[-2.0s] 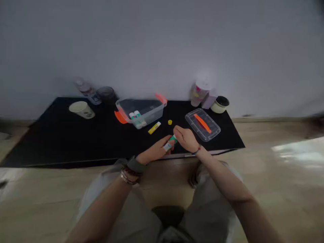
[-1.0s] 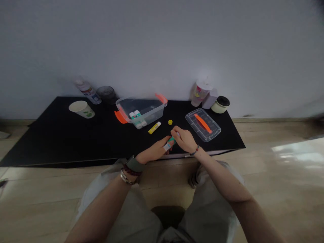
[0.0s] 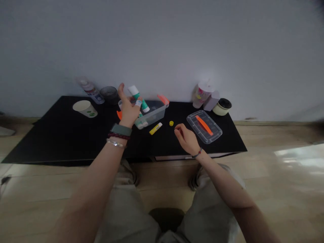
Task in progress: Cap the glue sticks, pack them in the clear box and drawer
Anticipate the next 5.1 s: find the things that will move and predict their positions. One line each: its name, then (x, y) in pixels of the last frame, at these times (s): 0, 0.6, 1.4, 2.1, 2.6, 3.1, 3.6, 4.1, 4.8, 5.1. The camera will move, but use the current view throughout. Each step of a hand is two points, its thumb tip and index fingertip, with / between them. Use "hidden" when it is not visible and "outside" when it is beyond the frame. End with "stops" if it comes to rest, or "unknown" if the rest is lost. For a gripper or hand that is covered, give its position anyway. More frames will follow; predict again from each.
green and white glue stick: (140, 100) (146, 110) (147, 113) (146, 116) stops
yellow glue stick: (155, 128) (155, 128) (155, 128) (158, 126) (161, 133) (161, 133) (164, 133) (170, 140) (173, 142) (174, 143)
yellow glue stick cap: (171, 124) (171, 124) (171, 124) (171, 124) (171, 124) (170, 125) (173, 129) (176, 136) (177, 138) (179, 139)
left hand: (140, 99)/(124, 85) (148, 114)/(143, 106) (149, 103)/(147, 98) (158, 129)/(157, 127) (167, 130)/(163, 133) (166, 131)/(162, 135) (169, 133)/(165, 136) (173, 136)/(175, 144) (179, 140)/(175, 146) (180, 140)/(178, 148)
right hand: (175, 130)/(175, 130) (168, 133)/(169, 132) (174, 129)/(175, 129) (184, 120)/(186, 122) (173, 126)/(174, 118) (170, 128)/(170, 124) (171, 133)/(172, 129) (177, 134)/(176, 132) (176, 129)/(179, 136) (177, 130)/(174, 134)

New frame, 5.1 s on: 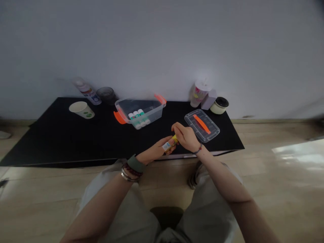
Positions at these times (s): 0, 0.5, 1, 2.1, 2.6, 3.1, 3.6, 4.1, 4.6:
yellow glue stick: (171, 142) (170, 144) (171, 142) (147, 99) (148, 108) (149, 115) (180, 129) stops
yellow glue stick cap: (175, 138) (174, 141) (174, 139) (143, 91) (156, 104) (168, 115) (179, 125) stops
clear box with orange latches: (140, 112) (140, 112) (140, 112) (140, 112) (140, 112) (140, 112) (140, 112) (146, 116) (165, 123)
left hand: (177, 139)/(175, 147) (176, 142)/(175, 148) (176, 140)/(174, 146) (149, 99)/(141, 85) unknown
right hand: (174, 129)/(171, 133) (175, 132)/(169, 128) (175, 130)/(171, 126) (177, 125)/(176, 122) (173, 126)/(171, 125) (170, 127)/(169, 126) (174, 126)/(173, 128) (185, 122)/(185, 125) (191, 120)/(191, 120)

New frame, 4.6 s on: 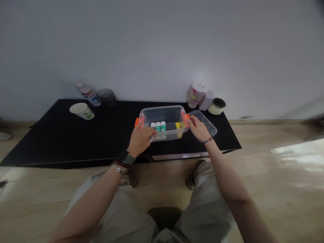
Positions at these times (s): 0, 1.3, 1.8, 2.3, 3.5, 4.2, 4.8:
clear lid with orange handle: (202, 125) (200, 125) (199, 125) (206, 119) (166, 119) (162, 121) (162, 121)
left hand: (152, 134)/(156, 135) (144, 125)/(144, 118) (142, 121)/(144, 120) (144, 121)/(145, 121) (139, 118)/(145, 121) (143, 121)/(145, 123) (147, 116)/(146, 108)
right hand: (187, 120)/(188, 120) (200, 126)/(203, 122) (200, 127)/(203, 125) (207, 123)/(210, 124) (174, 121)/(171, 116) (169, 123)/(167, 120) (170, 118)/(174, 109)

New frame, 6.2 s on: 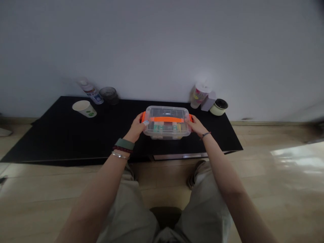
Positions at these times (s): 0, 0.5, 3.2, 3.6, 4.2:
white drawer: (188, 156) (188, 156) hidden (194, 167) (193, 178)
left hand: (150, 120)/(146, 112) (151, 120)/(145, 110) (165, 160)/(170, 155) (168, 174)/(171, 167) (168, 190)/(172, 184)

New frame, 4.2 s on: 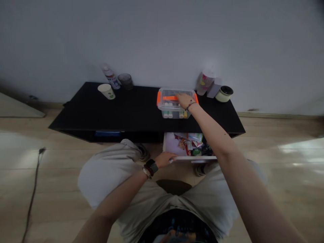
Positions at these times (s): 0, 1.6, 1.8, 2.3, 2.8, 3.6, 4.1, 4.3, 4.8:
clear box with orange latches: (177, 105) hidden (183, 153) (183, 152) (181, 144) hidden hidden hidden hidden
clear lid with orange handle: (177, 99) hidden (183, 151) (183, 150) (181, 142) hidden hidden hidden hidden
white drawer: (196, 157) (201, 165) (201, 165) (200, 165) (199, 155) (201, 140) (203, 137) stops
left hand: (175, 160)/(178, 158) (175, 170)/(179, 166) (175, 170)/(179, 166) (175, 169)/(179, 163) (174, 157)/(178, 140) (173, 140)/(178, 129) (171, 135)/(176, 130) stops

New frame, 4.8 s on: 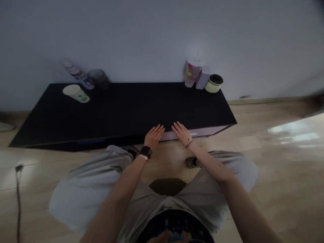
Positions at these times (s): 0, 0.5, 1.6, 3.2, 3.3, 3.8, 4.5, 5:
clear box with orange latches: hidden hidden hidden (172, 148) (173, 146) (179, 139) (185, 131) (173, 111)
clear lid with orange handle: hidden hidden hidden (172, 146) (173, 144) (179, 135) (185, 126) (173, 104)
white drawer: (194, 133) (190, 137) (190, 137) hidden (192, 160) (191, 161) (191, 153) (185, 134)
left hand: (159, 134)/(165, 128) (159, 140)/(166, 132) (142, 113)/(140, 103) (162, 160)/(171, 149) (158, 161)/(164, 154) (156, 168)/(156, 164) (154, 155)/(157, 145) (145, 117)/(145, 113)
right hand: (177, 132)/(171, 127) (175, 151)/(166, 146) (179, 112)/(182, 99) unknown

